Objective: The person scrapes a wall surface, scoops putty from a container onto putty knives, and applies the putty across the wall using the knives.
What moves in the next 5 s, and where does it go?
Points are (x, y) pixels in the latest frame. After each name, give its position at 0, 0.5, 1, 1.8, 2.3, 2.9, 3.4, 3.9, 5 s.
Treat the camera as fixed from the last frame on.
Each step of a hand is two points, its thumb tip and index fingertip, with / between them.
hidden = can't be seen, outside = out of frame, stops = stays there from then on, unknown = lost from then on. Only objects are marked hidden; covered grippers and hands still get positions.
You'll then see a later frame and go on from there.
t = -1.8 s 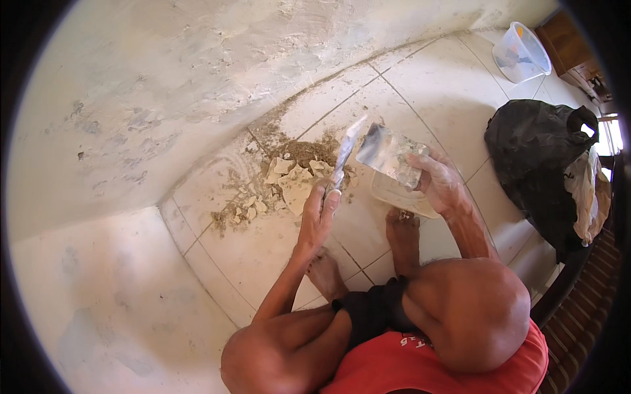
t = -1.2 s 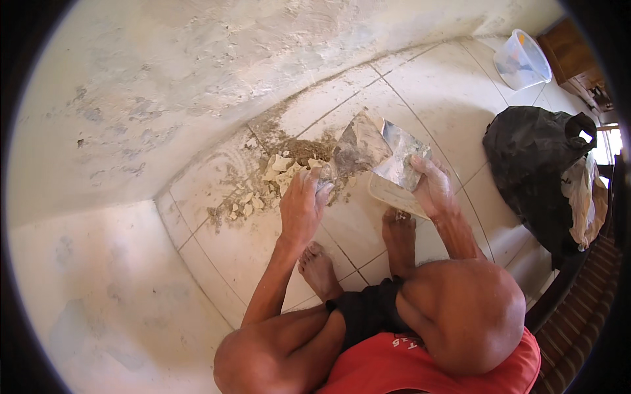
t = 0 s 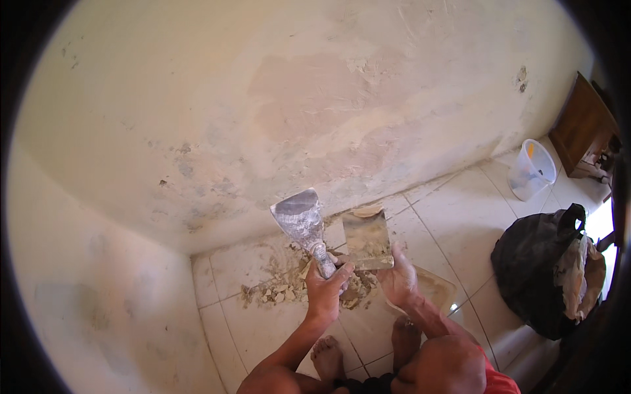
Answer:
metal putty knife with handle: (308, 232) (315, 233) (309, 276) (338, 329) stops
flat rectangular metal scraper blade: (367, 238) (375, 250) (423, 173) (393, 62) (373, 46) (372, 15) (392, 60) (366, 59) (356, 45)
left hand: (349, 266)/(335, 261) (359, 271)/(346, 255) (335, 300)/(327, 297) (347, 350)/(334, 346) stops
right hand: (394, 246)/(371, 240) (380, 264)/(356, 257) (429, 189)/(423, 182) (403, 66)/(415, 59) (375, 40)/(378, 20) (391, 5)/outside (396, 60)/(406, 57) (372, 61)/(386, 62) (358, 40)/(358, 20)

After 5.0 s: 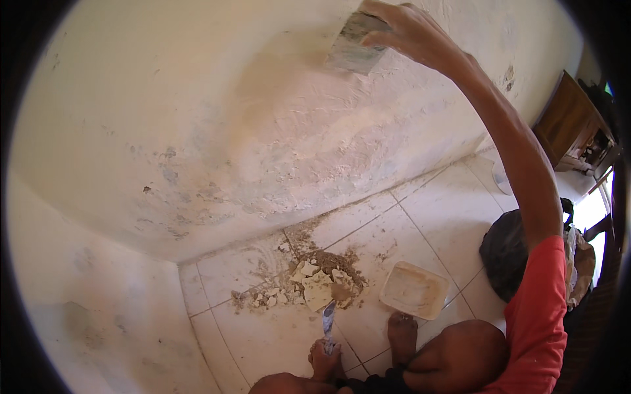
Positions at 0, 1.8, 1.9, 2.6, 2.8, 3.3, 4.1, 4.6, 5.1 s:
flat rectangular metal scraper blade: (359, 42) (374, 65) (361, 64) (372, 75) (362, 52) (401, 6) outside (382, 61) outside
right hand: (362, 37)/(363, 16) (390, 61)/(395, 57) (376, 60)/(383, 57) (380, 71)/(375, 59) (370, 43)/(363, 27) outside outside (393, 55)/(391, 48) outside

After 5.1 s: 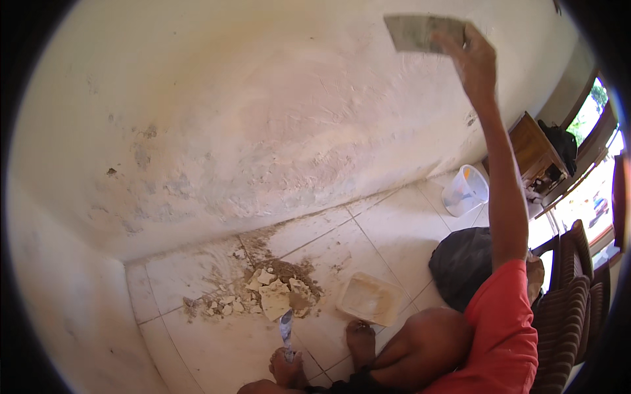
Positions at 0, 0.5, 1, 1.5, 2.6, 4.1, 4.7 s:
flat rectangular metal scraper blade: (425, 34) (394, 117) (385, 148) (391, 190) (410, 120) (384, 140) (380, 154)
right hand: (434, 36)/(440, 31) (400, 124)/(398, 119) (389, 150)/(386, 154) (403, 208)/(401, 188) (401, 131)/(417, 118) (380, 151)/(390, 133) (382, 164)/(388, 143)

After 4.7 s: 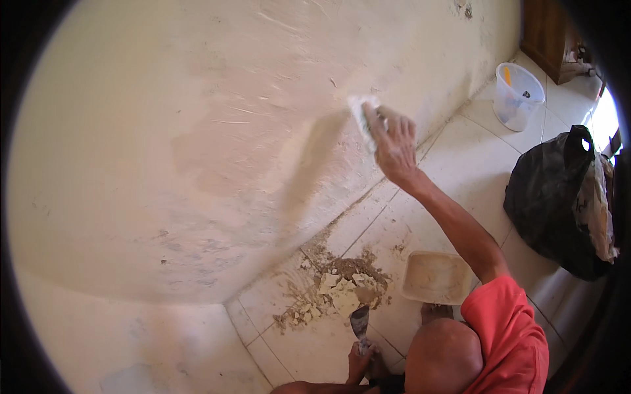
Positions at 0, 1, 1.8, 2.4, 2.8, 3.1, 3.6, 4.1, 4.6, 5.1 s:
metal putty knife with handle: (360, 326) (357, 328) (340, 284) (387, 266) (396, 268) (391, 280) (396, 283) (386, 284) (379, 284) (402, 291)
flat rectangular metal scraper blade: (367, 121) (331, 164) (366, 248) (450, 261) (453, 262) (450, 266) (446, 289) (426, 286) (443, 267) (438, 266)
left hand: (373, 346)/(367, 346) (370, 347)/(367, 345) (328, 310)/(348, 306) (401, 293)/(391, 288) (408, 298)/(399, 285) (408, 305)/(402, 296) (410, 308)/(402, 301) (407, 307)/(396, 295) (376, 303)/(381, 300) (388, 312)/(397, 316)
right hand: (380, 128)/(366, 106) (347, 165)/(336, 147) (379, 247)/(364, 242) (464, 270)/(466, 263) (461, 266)/(457, 259) (455, 271)/(455, 265) (449, 295)/(457, 291) (428, 289)/(426, 286) (454, 267)/(449, 262) (447, 267)/(442, 262)

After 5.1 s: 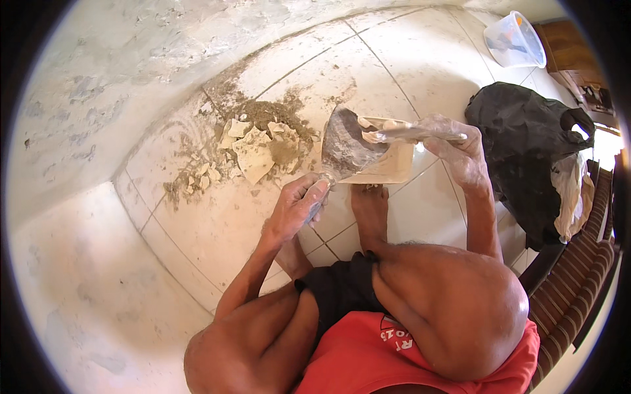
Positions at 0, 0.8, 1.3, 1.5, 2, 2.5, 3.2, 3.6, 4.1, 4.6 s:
metal putty knife with handle: (343, 156) (344, 176) (354, 181) (352, 180) (347, 180) (349, 185) (360, 168) (358, 166) (345, 168) (343, 170)
flat rectangular metal scraper blade: (412, 134) (410, 157) (417, 142) (435, 122) (397, 162) (404, 131) (416, 124) (406, 144) (393, 156) (387, 160)
left hand: (322, 183)/(330, 190) (323, 203)/(334, 214) (326, 212)/(334, 220) (321, 207)/(329, 215) (323, 208)/(328, 213) (323, 213)/(326, 210) (332, 195)/(343, 210) (332, 193)/(345, 210) (329, 198)/(341, 210) (327, 202)/(337, 209)
right hand: (426, 140)/(418, 131) (419, 169)/(413, 149) (421, 152)/(421, 138) (445, 136)/(442, 127) (410, 150)/(389, 135) (418, 126)/(410, 109) (411, 133)/(420, 119) (417, 145)/(428, 142) (392, 161)/(412, 147) (391, 155)/(408, 146)

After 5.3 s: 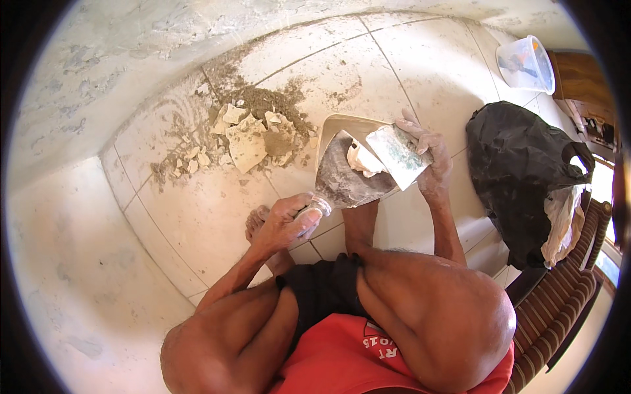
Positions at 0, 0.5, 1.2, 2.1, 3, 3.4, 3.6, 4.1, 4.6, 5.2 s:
metal putty knife with handle: (343, 179) (341, 177) (345, 180) (315, 144) (308, 144) (278, 149) (249, 148) (209, 159) (159, 168) (184, 172)
flat rectangular metal scraper blade: (399, 154) (403, 136) (389, 147) (383, 157) (397, 157) (387, 154) (377, 136) (363, 127) (357, 140) (491, 33)
left hand: (315, 212)/(322, 214) (314, 204)/(321, 212) (316, 208)/(320, 211) (300, 179)/(293, 156) (266, 162)/(277, 135) (275, 180)/(268, 174) (253, 182)/(247, 178) (218, 195)/(214, 197) (176, 205)/(176, 204) (190, 205)/(195, 207)
right hand: (408, 147)/(420, 151) (411, 152)/(408, 129) (404, 152)/(399, 135) (401, 161)/(391, 148) (412, 157)/(393, 136) (402, 160)/(384, 137) (396, 141)/(373, 122) (403, 122)/(364, 108) (398, 138)/(350, 119) (507, 48)/(481, 17)

